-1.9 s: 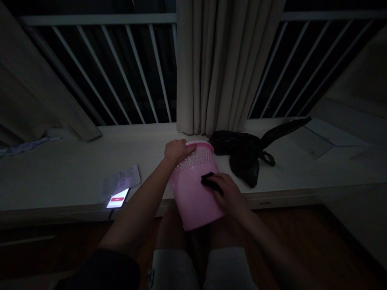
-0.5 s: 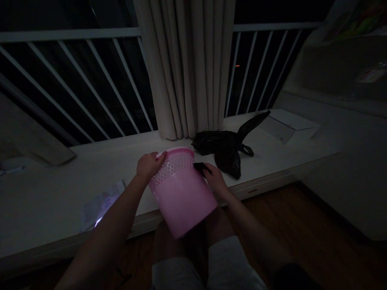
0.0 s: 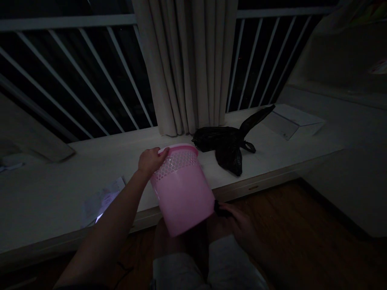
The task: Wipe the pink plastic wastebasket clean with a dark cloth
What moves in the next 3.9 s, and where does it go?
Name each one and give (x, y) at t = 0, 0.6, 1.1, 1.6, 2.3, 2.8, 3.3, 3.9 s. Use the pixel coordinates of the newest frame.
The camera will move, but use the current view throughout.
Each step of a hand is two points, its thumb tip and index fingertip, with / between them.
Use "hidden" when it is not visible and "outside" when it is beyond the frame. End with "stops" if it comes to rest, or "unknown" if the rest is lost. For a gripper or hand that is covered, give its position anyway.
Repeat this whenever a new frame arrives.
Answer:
pink plastic wastebasket: (181, 188) (182, 190) (177, 192) (165, 200) (177, 189) (180, 187) stops
dark cloth: (221, 209) (201, 177) (198, 189) (177, 202) (188, 170) (177, 173) (190, 166) (194, 161)
left hand: (167, 148)/(160, 156) (165, 150)/(158, 158) (153, 155)/(153, 160) (172, 151)/(162, 152) (178, 141)/(166, 149) (180, 137)/(172, 144) (178, 137)/(171, 144) (176, 138)/(169, 145)
right hand: (227, 214)/(217, 206) (202, 181)/(196, 175) (201, 198)/(194, 186) (186, 213)/(172, 199) (186, 175)/(185, 165) (176, 184)/(174, 171) (180, 179)/(192, 160) (180, 170)/(194, 157)

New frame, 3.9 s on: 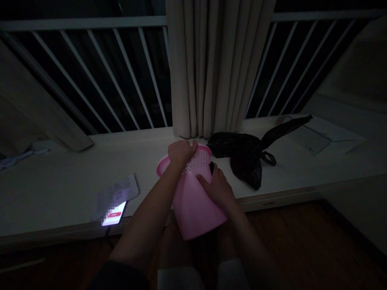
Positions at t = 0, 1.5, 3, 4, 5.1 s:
pink plastic wastebasket: (195, 193) (196, 192) (193, 192) (196, 192) (190, 183)
dark cloth: (212, 168) hidden (212, 182) (208, 173) (194, 167)

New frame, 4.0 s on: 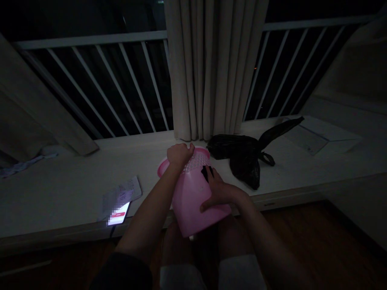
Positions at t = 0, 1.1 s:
pink plastic wastebasket: (196, 192) (190, 183)
dark cloth: (206, 173) (193, 167)
right hand: (200, 214)/(206, 166) (196, 189)/(195, 169)

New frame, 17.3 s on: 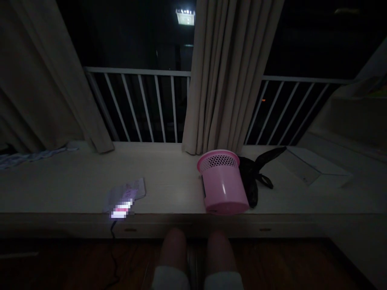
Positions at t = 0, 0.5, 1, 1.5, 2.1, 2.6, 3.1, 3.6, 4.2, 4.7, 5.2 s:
pink plastic wastebasket: (222, 182) (222, 182) (222, 182) (222, 182) (222, 182) (222, 182) (220, 182) (188, 179) (178, 182) (188, 194) (192, 200)

